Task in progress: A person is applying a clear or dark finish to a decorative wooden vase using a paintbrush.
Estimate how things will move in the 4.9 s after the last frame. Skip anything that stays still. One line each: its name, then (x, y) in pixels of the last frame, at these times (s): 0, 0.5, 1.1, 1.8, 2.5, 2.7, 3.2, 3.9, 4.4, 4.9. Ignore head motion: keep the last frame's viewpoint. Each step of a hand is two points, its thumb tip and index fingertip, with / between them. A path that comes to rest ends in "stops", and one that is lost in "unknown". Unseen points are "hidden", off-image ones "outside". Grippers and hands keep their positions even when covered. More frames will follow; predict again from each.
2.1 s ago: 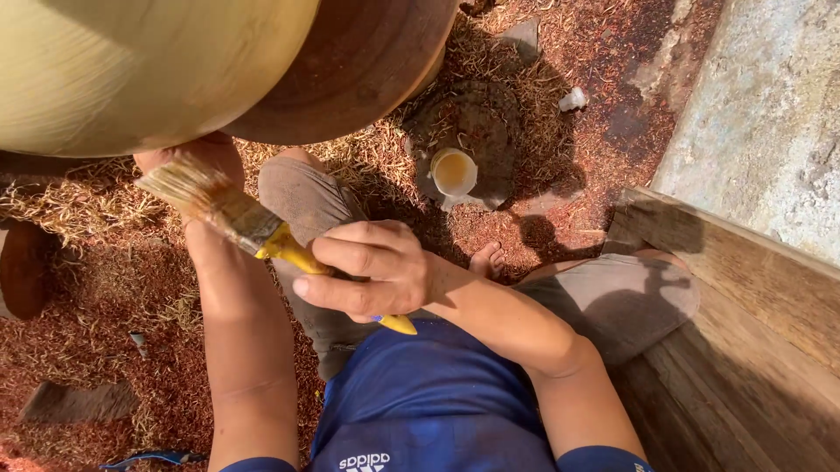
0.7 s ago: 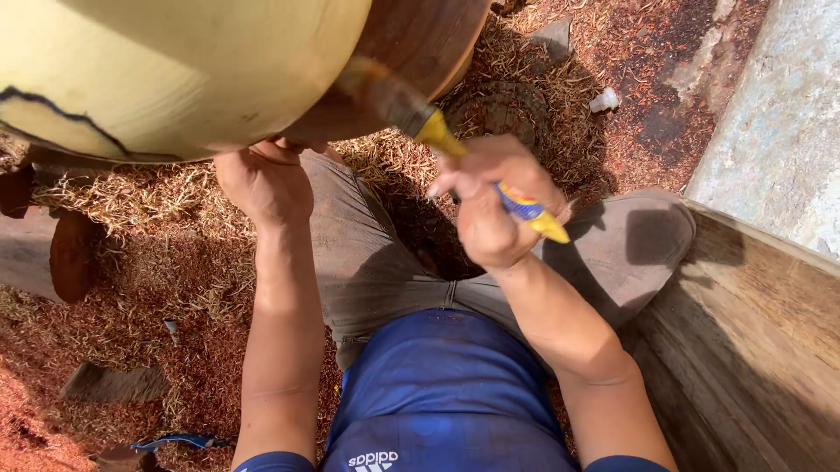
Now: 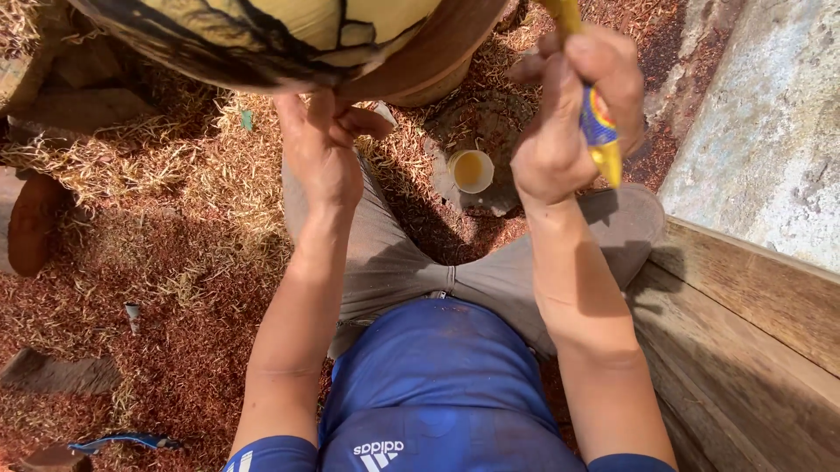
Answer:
yellow-handled paintbrush: (567, 20) (570, 58) (599, 87) (623, 154) (490, 170) (496, 180) (483, 192) (605, 121) (423, 186) (301, 212)
yellow and black wooden vase: (262, 34) (300, 32) (342, 46) (375, 41) (375, 41) (375, 41) (391, 28) (310, 29) (258, 27) (262, 77)
round wooden turntable: (427, 46) (420, 44) (387, 112) (383, 81) (383, 81) (383, 81) (356, 94) (400, 83) (429, 76) (333, 115)
left hand: (310, 89)/(317, 67) (243, 58)/(276, 46) (339, 106)/(341, 77) (292, 89)/(295, 55) (208, 82)/(243, 52) (210, 87)/(240, 61) (209, 50)/(240, 24) (249, 56)/(272, 47) (226, 57)/(240, 56) (193, 76)/(219, 50)
right hand: (543, 86)/(556, 65) (554, 117)/(564, 105) (570, 148)/(577, 138) (649, 173)/(646, 161) (487, 168)/(485, 164) (499, 180)/(495, 179) (484, 191)/(489, 193) (571, 189)/(578, 181) (439, 223)/(433, 220) (328, 234)/(324, 238)

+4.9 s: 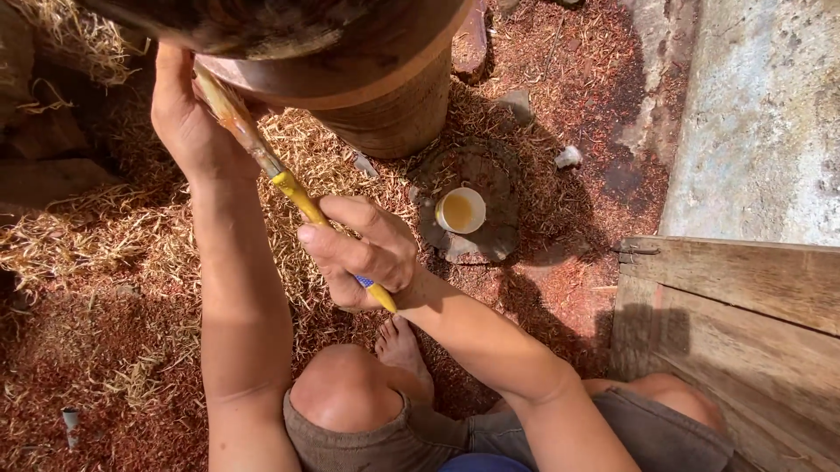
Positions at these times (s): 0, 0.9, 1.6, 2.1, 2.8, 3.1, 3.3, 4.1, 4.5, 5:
yellow-handled paintbrush: (291, 190) (520, 27) outside (362, 161) hidden outside (207, 162) (413, 89) (464, 36) (459, 53)
yellow and black wooden vase: (249, 24) outside outside outside outside outside outside outside outside outside
round wooden turntable: (341, 59) (344, 62) (327, 52) (301, 6) (318, 1) (338, 15) (320, 25) (313, 38) (309, 25) (310, 20)
left hand: (161, 43)/(200, 19) (174, 40)/(198, 55) (181, 38)/(211, 48) (266, 49)/(213, 12) (215, 45)/(194, 17) (217, 29)/outside (217, 17)/(246, 6) (181, 35)/(224, 1) (266, 70)/(281, 41) (221, 67)/(228, 35)
right hand: (328, 230)/(324, 224) (555, 86)/(552, 70) (572, 96)/(571, 78) (417, 244)/(394, 218) unknown

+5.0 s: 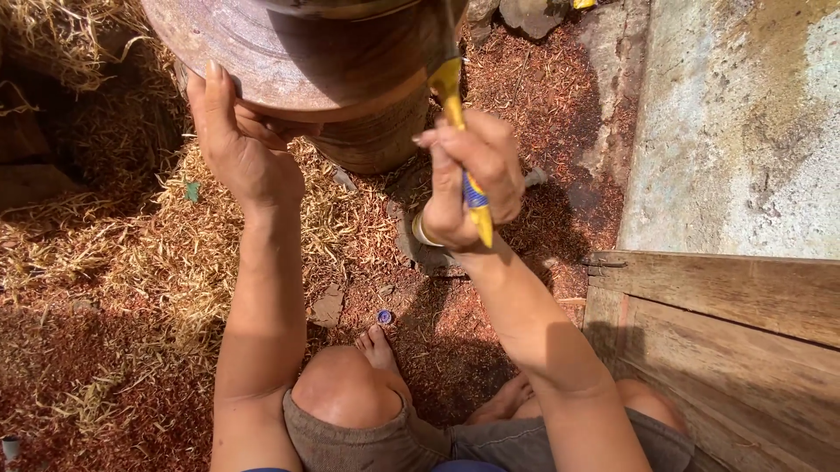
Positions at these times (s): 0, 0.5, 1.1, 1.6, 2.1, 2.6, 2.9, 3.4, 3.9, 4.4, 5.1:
yellow-handled paintbrush: (449, 89) (530, 28) outside (458, 37) (338, 129) outside (363, 132) (420, 110) outside (605, 1) outside
yellow and black wooden vase: (348, 8) (359, 0) outside outside outside outside outside outside outside outside outside
round wooden turntable: (308, 50) (307, 43) (320, 24) (314, 20) (318, 20) (334, 29) (325, 35) (334, 27) (331, 21) (326, 19) (338, 8)
left hand: (208, 85)/(217, 57) (230, 88)/(203, 45) (279, 93)/(241, 58) (304, 90)/(256, 65) (297, 88)/(271, 65) (242, 95)/(216, 63) (230, 88)/(222, 50) (241, 63)/(246, 43) (263, 73)/(248, 33) (316, 92)/(279, 61) (245, 77)/(207, 52)
right hand: (448, 148)/(448, 135) (520, 103)/(525, 90) outside (484, 115)/(482, 104) (376, 179)/(353, 168) (558, 37)/(552, 26) (417, 160)/(411, 147) (414, 168)/(415, 157) outside (587, 71)/(588, 60) outside

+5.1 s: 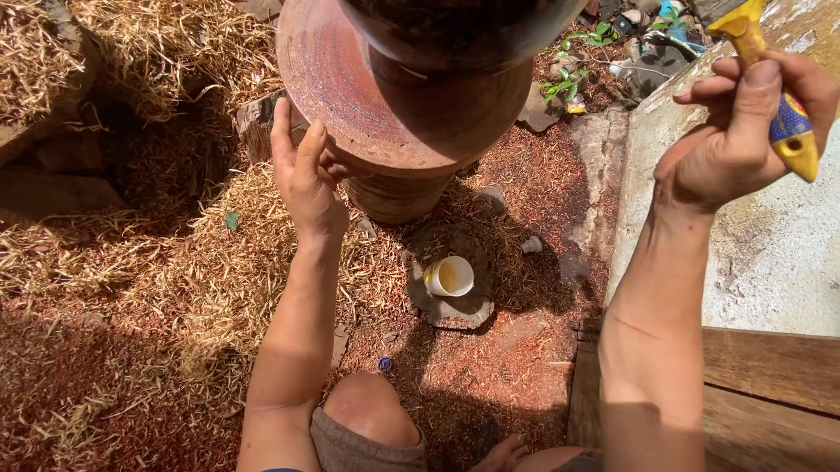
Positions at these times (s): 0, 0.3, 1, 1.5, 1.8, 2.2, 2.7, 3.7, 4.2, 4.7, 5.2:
yellow-handled paintbrush: (745, 34) (503, 133) (595, 22) (639, 65) (418, 159) (600, 96) (587, 102) (482, 148) (614, 76) outside (462, 189)
yellow and black wooden vase: (459, 33) (483, 14) (463, 18) (459, 52) (431, 66) (428, 73) (428, 76) (448, 39) outside outside outside
round wooden turntable: (404, 89) (413, 84) (439, 76) (432, 93) (417, 100) (407, 105) (413, 109) (434, 102) (427, 94) (412, 109) (435, 121)
left hand: (320, 127)/(282, 101) (327, 108)/(296, 75) (442, 157)/(360, 124) (396, 152)/(335, 106) (393, 160)/(338, 112) (391, 157)/(331, 108) (414, 163)/(352, 119) (346, 138)/(329, 105) (412, 161)/(356, 134) (399, 148)/(342, 117) (457, 200)/(419, 158)
right hand: (750, 78)/(750, 69) (501, 181)/(496, 173) (691, 68)/(688, 57) (665, 100)/(655, 94) (437, 199)/(440, 190) (617, 115)/(615, 103) (597, 130)/(597, 121) (492, 194)/(493, 189) (611, 115)/(611, 117) (666, 34)/(663, 33) (504, 238)/(499, 229)

